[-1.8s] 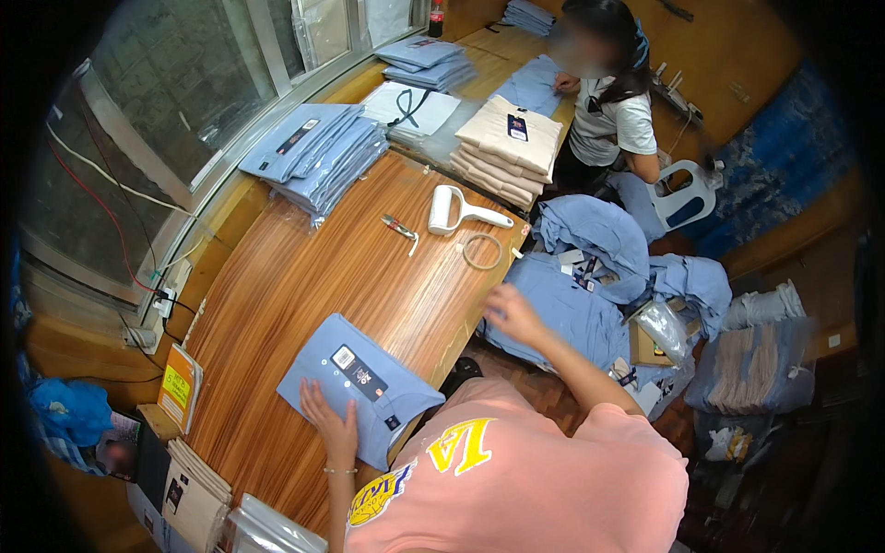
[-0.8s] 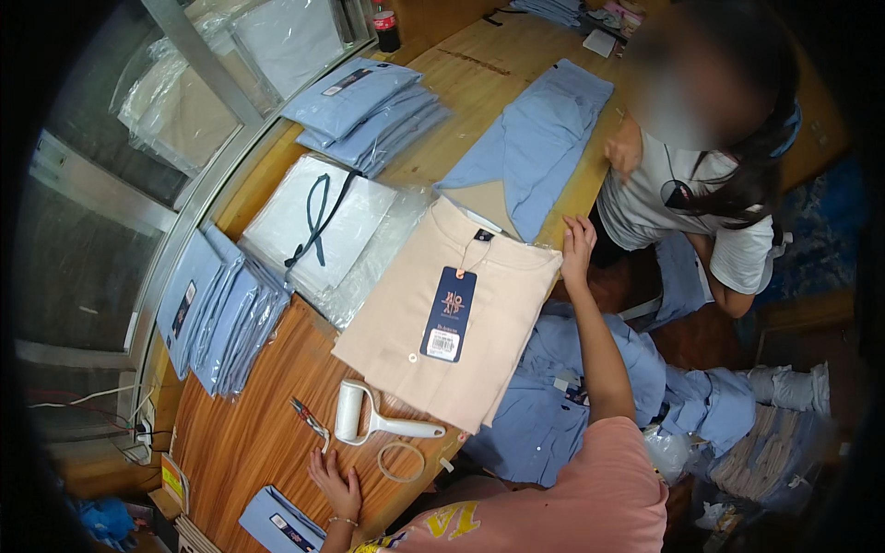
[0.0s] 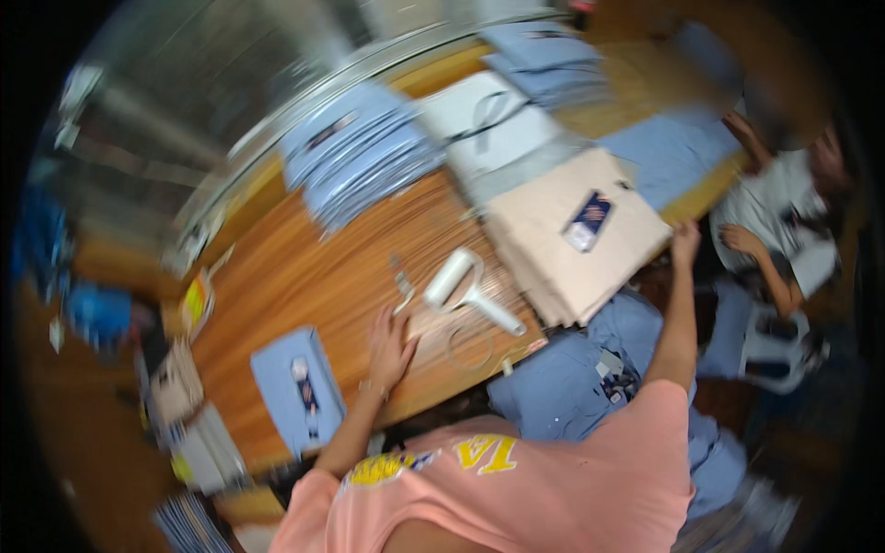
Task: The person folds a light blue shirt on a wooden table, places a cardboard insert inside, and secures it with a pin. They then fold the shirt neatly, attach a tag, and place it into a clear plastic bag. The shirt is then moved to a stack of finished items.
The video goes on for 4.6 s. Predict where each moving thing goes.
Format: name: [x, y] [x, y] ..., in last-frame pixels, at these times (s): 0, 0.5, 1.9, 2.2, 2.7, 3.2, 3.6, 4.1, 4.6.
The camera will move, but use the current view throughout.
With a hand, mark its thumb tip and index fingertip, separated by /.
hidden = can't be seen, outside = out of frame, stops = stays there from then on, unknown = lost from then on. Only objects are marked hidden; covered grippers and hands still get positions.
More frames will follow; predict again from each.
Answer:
clear plastic bag: hidden hidden [211, 389] [213, 376] [245, 343] [254, 313] [261, 331] [273, 296] [273, 300]
left hand: [415, 340]/[405, 314] [202, 407]/[196, 403] [200, 387]/[214, 366] [183, 373]/[189, 352] [266, 349]/[259, 348] [251, 349]/[259, 336] [238, 346]/[245, 336] [271, 351]/[272, 341] [275, 354]/[276, 341]
right hand: [677, 224]/[684, 214] [667, 306]/[669, 296] [234, 456]/[211, 413] [241, 386]/[245, 385] [256, 345]/[265, 344] [296, 312]/[299, 314] [284, 326]/[289, 324] [318, 319]/[327, 317] [325, 326]/[333, 320]

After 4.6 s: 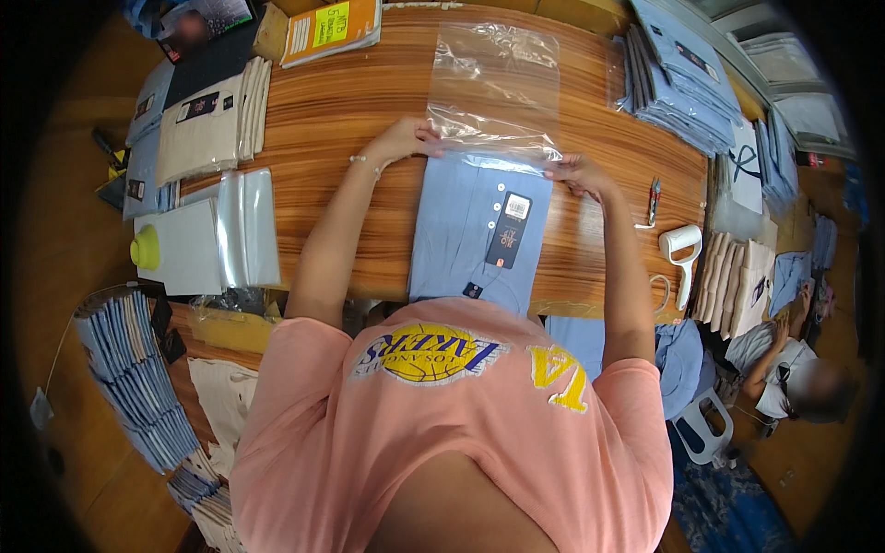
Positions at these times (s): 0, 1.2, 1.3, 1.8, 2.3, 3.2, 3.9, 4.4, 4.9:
folded light blue shirt: [480, 228] [477, 231] [475, 230] [476, 229] [491, 136] [508, 138] [509, 139] [512, 137] [506, 130]
clear plastic bag: [494, 97] [478, 215] [475, 225] [475, 230] [486, 150] [500, 147] [508, 154] [514, 147] [509, 146]
left hand: [443, 153]/[446, 137] [414, 277]/[407, 275] [412, 293]/[403, 293] [415, 290]/[404, 292] [456, 241]/[469, 201] [495, 225]/[522, 232] [494, 240]/[494, 231] [494, 247]/[497, 234] [498, 237]/[505, 210]
right hand: [546, 173]/[547, 170] [520, 293]/[522, 297] [517, 304]/[519, 308] [514, 301]/[520, 308] [526, 203]/[530, 201] [549, 183]/[545, 175] [516, 214]/[506, 203] [519, 220]/[512, 208] [514, 192]/[507, 168]

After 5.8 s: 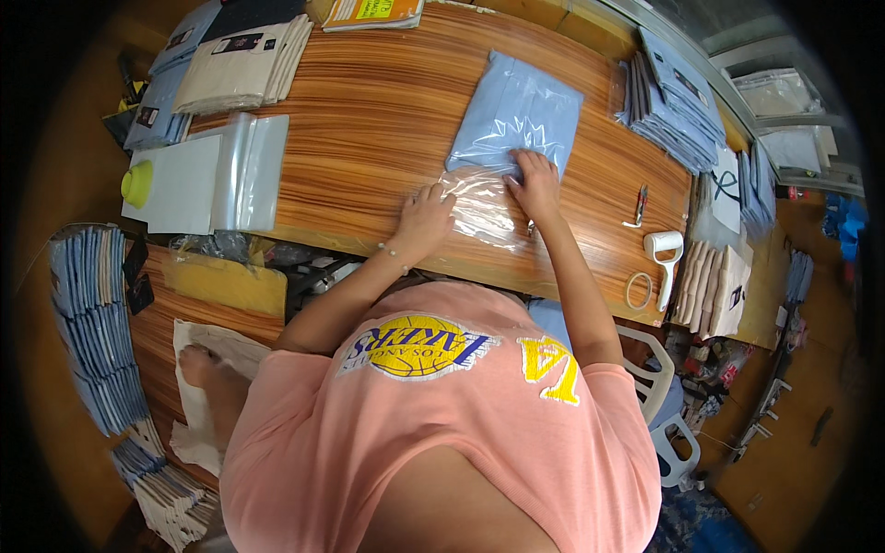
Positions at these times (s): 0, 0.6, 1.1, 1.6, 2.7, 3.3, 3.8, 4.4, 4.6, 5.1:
clear plastic bag: [512, 141] [510, 149] [509, 150] [509, 148] [511, 138] [517, 125] [516, 123] stops
left hand: [456, 222]/[452, 201] [440, 196]/[443, 189] [439, 198]/[448, 196] [429, 167]/[440, 162] [444, 176]/[446, 168] [461, 119]/[457, 121] [461, 118]/[452, 123] [457, 128]/[465, 110] [457, 131]/[464, 110] [460, 132]/[460, 103]
right hand: [510, 176]/[513, 155] [440, 216]/[438, 207] [479, 254]/[480, 251] [570, 243]/[575, 232] [539, 215]/[544, 209] [565, 159]/[559, 160] [559, 158]/[555, 162] [554, 161]/[556, 157] [556, 166]/[561, 153] [553, 177]/[576, 158]

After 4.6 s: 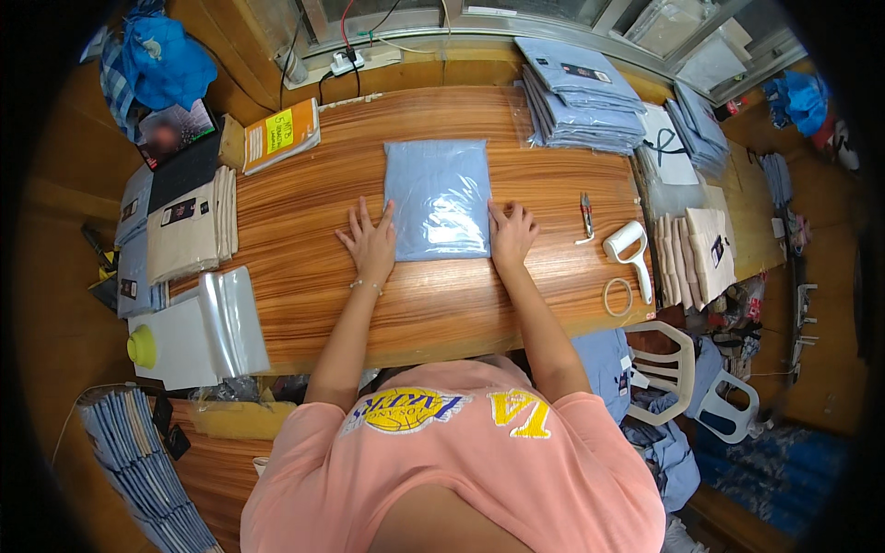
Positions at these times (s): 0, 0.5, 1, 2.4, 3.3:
folded light blue shirt: [438, 199] [431, 199] [431, 199] [420, 222] [418, 221]
clear plastic bag: [438, 199] [431, 199] [431, 199] [420, 222] [418, 221]
left hand: [391, 227]/[390, 204] [394, 225]/[384, 198] [406, 257]/[391, 229] [398, 172]/[392, 161] [383, 174]/[364, 152]
right hand: [493, 218]/[492, 203] [491, 231]/[507, 202] [499, 256]/[494, 224] [403, 172]/[405, 157] [422, 156]/[430, 133]

